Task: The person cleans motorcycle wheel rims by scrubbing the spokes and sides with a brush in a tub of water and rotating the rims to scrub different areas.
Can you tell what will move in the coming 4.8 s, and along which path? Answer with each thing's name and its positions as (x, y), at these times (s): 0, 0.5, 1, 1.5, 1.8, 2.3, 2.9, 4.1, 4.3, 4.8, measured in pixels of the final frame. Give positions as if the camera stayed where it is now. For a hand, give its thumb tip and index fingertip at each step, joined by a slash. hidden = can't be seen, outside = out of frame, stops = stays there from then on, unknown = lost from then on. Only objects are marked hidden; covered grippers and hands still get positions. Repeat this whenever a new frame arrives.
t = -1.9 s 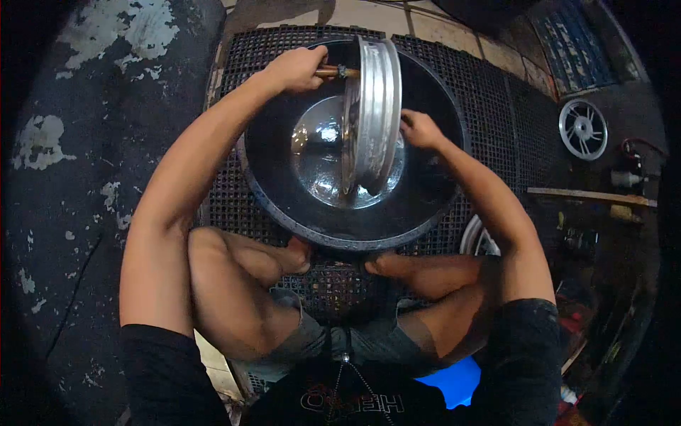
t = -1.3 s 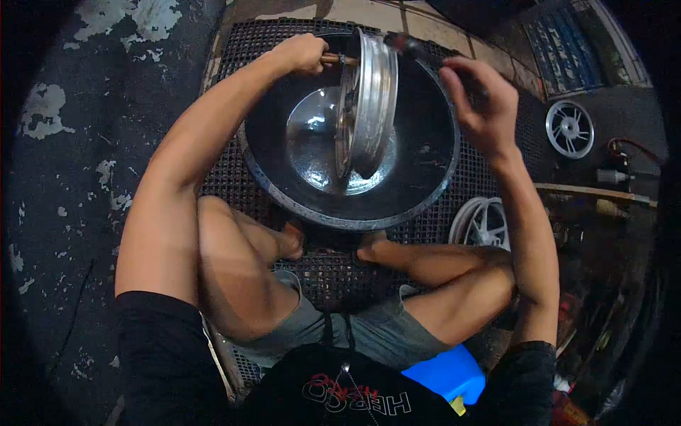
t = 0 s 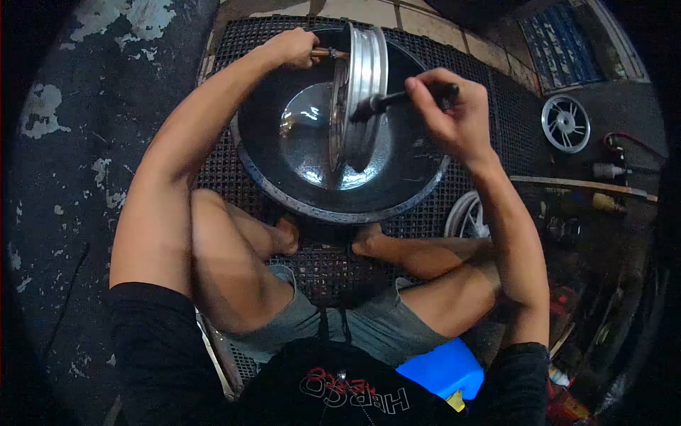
black-handled brush with red collar: (402, 99) (405, 109) (373, 191) (402, 107) (371, 171) (387, 129) (401, 4) (392, 164) (398, 96) (387, 0)
right hand: (410, 85)/(413, 88) (419, 116)/(417, 113) (374, 196)/(376, 192) (403, 121)/(411, 116) (378, 202)/(382, 199) (391, 123)/(398, 125) outside (402, 167)/(404, 162) (412, 82)/(418, 85) outside

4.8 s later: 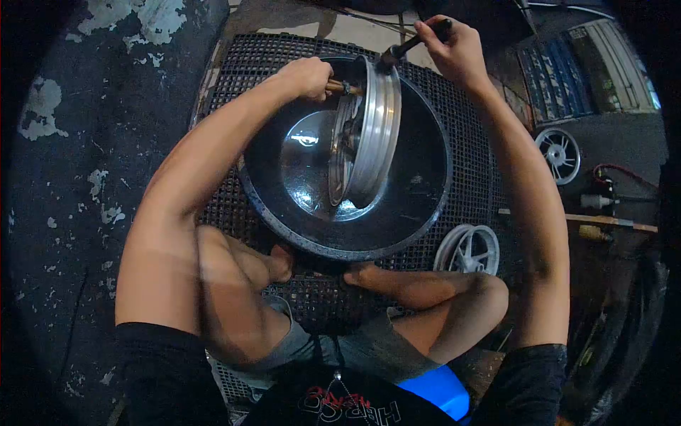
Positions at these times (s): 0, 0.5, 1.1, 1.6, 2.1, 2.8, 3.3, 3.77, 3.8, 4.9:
silver motorcycle wheel rim: (365, 132) (365, 133) (364, 133) (366, 131) (353, 136) (348, 140) (343, 143) (343, 166) (342, 165) (343, 155)
black-handled brush with red collar: (412, 44) (405, 165) (417, 137) (411, 36) (419, 65) (546, 167) (552, 168) (563, 185) (564, 188) (497, 285)
wooden-handled rod tool: (339, 86) (341, 86) (340, 86) (340, 88) (334, 90) (335, 92) hidden hidden hidden (345, 156)
left hand: (319, 97)/(324, 83) (320, 95)/(325, 82) (320, 95)/(323, 81) (316, 98)/(323, 84) (330, 91)/(320, 82) (317, 99)/(320, 85) (357, 107)/(352, 101) (381, 174)/(374, 169) (380, 176)/(373, 171) (337, 169)/(324, 156)
right hand: (418, 24)/(424, 31) (413, 191)/(420, 184) (433, 119)/(437, 124) (420, 14)/(425, 25) (426, 63)/(426, 68) (556, 170)/(550, 169) (565, 174)/(560, 172) (578, 189)/(569, 187) (578, 193)/(569, 191) (507, 289)/(502, 291)

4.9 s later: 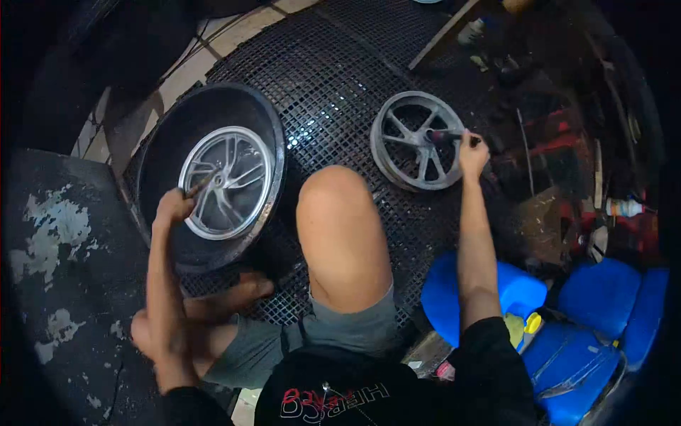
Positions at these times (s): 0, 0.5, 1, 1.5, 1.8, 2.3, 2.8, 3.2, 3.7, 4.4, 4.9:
black-handled brush with red collar: (451, 136) (445, 131) (447, 136) (448, 191) (435, 186) (415, 178) (417, 153) (440, 149) (436, 149) (435, 178) (427, 144)
wooden-handled rod tool: (197, 189) (169, 244) (174, 237) (219, 219) (208, 216) (288, 256) hidden hidden hidden (305, 257) hidden
left hand: (196, 203)/(189, 201) (180, 247)/(185, 258) (183, 241)/(183, 246) (222, 225)/(211, 226) (217, 222)/(211, 227) (296, 264)/(280, 267) (293, 259)/(278, 255) (313, 251)/(302, 243) (313, 259)/(303, 252) (314, 263)/(305, 258) (333, 245)/(334, 249)
right hand: (464, 130)/(466, 136) (450, 121)/(454, 121) (456, 129)/(459, 128) (455, 186)/(455, 184) (429, 205)/(431, 199) (418, 183)/(421, 178) (400, 170)/(402, 160) (444, 154)/(448, 147) (447, 161)/(451, 163) (432, 196)/(438, 197) (416, 144)/(432, 132)

